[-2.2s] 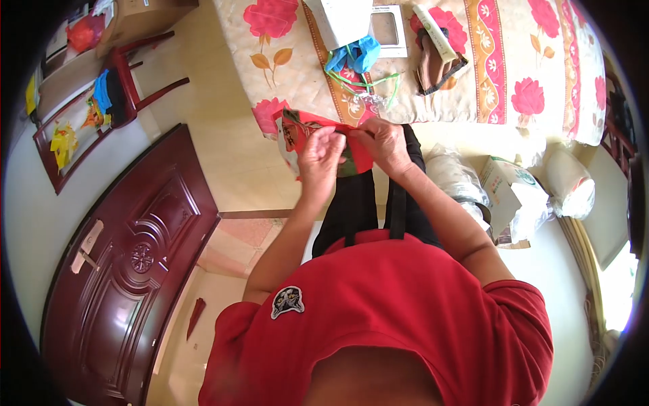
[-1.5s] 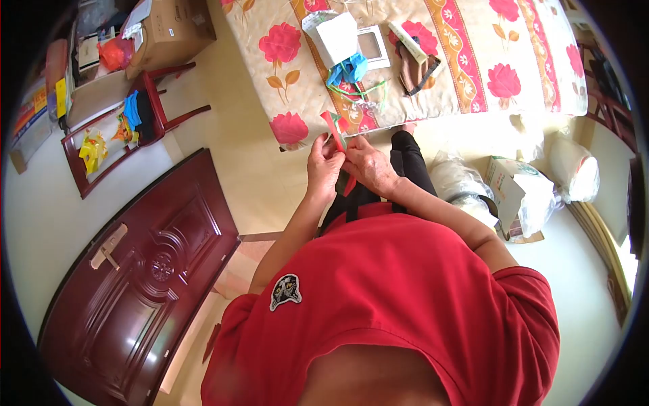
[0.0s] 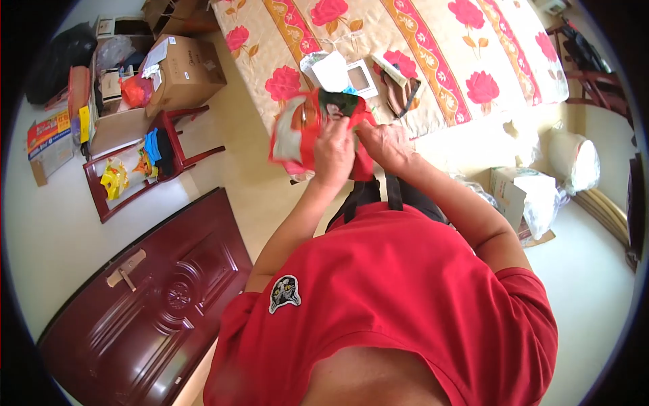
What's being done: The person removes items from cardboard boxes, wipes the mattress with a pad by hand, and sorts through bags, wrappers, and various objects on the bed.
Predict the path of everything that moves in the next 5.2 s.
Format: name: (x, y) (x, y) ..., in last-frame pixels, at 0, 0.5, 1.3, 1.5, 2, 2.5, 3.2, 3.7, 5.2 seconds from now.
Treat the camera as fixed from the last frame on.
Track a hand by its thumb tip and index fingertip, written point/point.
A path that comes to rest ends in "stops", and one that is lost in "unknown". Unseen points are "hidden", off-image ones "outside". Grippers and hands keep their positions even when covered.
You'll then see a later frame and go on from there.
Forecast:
red and green plastic pouch: (316, 130) (365, 96) (369, 110) (362, 105) (334, 99) (329, 107) (298, 131) (310, 127) (318, 136)
left hand: (348, 130)/(347, 120) (373, 153)/(374, 129) (365, 189)/(363, 159) (367, 191)/(352, 157) (370, 177)/(347, 147) (327, 161)/(320, 138) (276, 131)/(277, 109) (298, 138)/(293, 107) (281, 113)/(287, 114)
right hand: (367, 140)/(369, 135) (363, 88)/(355, 88) (355, 83)/(345, 82) (352, 79)/(341, 77) (337, 81)/(325, 80) (327, 88)/(314, 87) (321, 149)/(311, 133) (342, 124)/(334, 111) (334, 163)/(332, 95)

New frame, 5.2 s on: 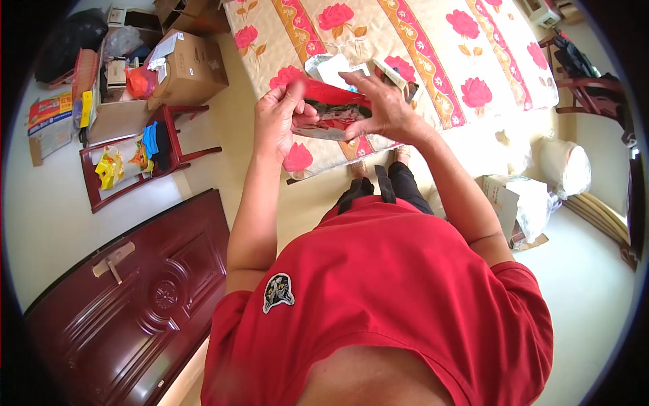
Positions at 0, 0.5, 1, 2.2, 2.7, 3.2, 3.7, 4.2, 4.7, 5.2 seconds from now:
red and green plastic pouch: (331, 110) (344, 89) (330, 107) (257, 145) (225, 153) (263, 85) (277, 83) (325, 93) (197, 181) (293, 237)
left hand: (299, 84)/(303, 88) (278, 112)/(280, 97) (278, 131)/(282, 116) (188, 179)/(188, 151) (250, 132)/(238, 91) (282, 107)/(283, 74) (294, 117)/(288, 82) (302, 132)/(299, 100) (217, 187)/(210, 151) (201, 288)/(179, 213)
right hand: (345, 136)/(346, 74) (420, 83)/(411, 81) (419, 91)/(411, 95) (350, 231)/(355, 158) (280, 136)/(293, 128) (294, 138)/(299, 113) (292, 149)/(299, 114) (304, 124)/(313, 125) (329, 176)/(353, 183) (244, 387)/(217, 386)

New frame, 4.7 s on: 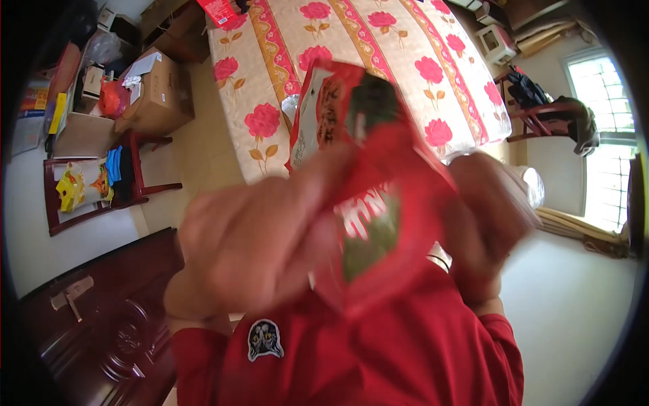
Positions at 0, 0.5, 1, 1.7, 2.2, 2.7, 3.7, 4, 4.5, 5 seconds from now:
red and green plastic pouch: (365, 183) (459, 230) (374, 110) (519, 169) (525, 243) (497, 236) (490, 235) stops
white and clear plastic bags: (468, 182) (468, 182) (468, 182) (468, 182) (468, 182) (468, 182) (468, 182) (468, 182) (468, 182) (501, 191)
left hand: (319, 201)/(319, 161) (304, 318)/(285, 226) (362, 119)/(359, 91) (529, 170)/(525, 158) (498, 164)/(497, 158) (490, 148)/(490, 144) (504, 126)/(507, 123) stops
right hand: (442, 191)/(455, 196) (453, 365)/(517, 309) (376, 178)/(403, 124) (510, 175)/(516, 164) (526, 257)/(532, 253) (497, 244)/(499, 238) (501, 205)/(503, 203) (460, 191)/(464, 200) (470, 193)/(471, 192) (510, 213)/(513, 212)

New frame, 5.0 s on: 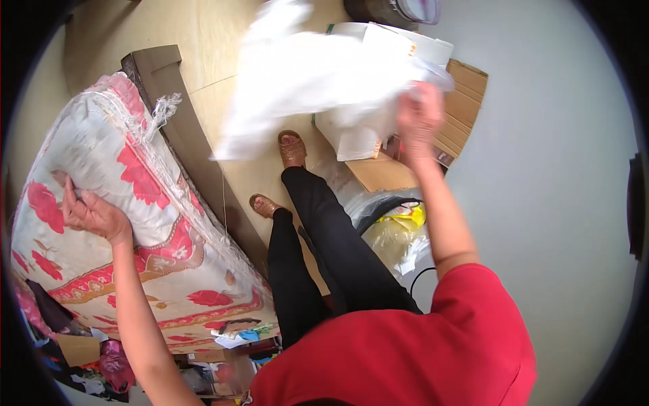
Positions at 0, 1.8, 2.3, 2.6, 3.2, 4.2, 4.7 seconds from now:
white and clear plastic bags: (314, 81) (469, 115) (469, 115) hidden hidden hidden hidden
bunch of white, blue and green scraps: (241, 336) (241, 336) (241, 336) (241, 336) (241, 336) (248, 344) (255, 328)
left hand: (84, 190)/(69, 177) (128, 267)/(107, 252) (256, 345)/(249, 341) (279, 345)/(273, 342) (290, 348)/(286, 344) (261, 351)/(257, 346) (261, 340)/(266, 326)
right hand: (406, 94)/(410, 87) (379, 287)/(371, 278) (328, 319)/(318, 309) (248, 350)/(238, 341) (266, 350)/(262, 343) (264, 354)/(260, 355) (239, 342)/(239, 341)

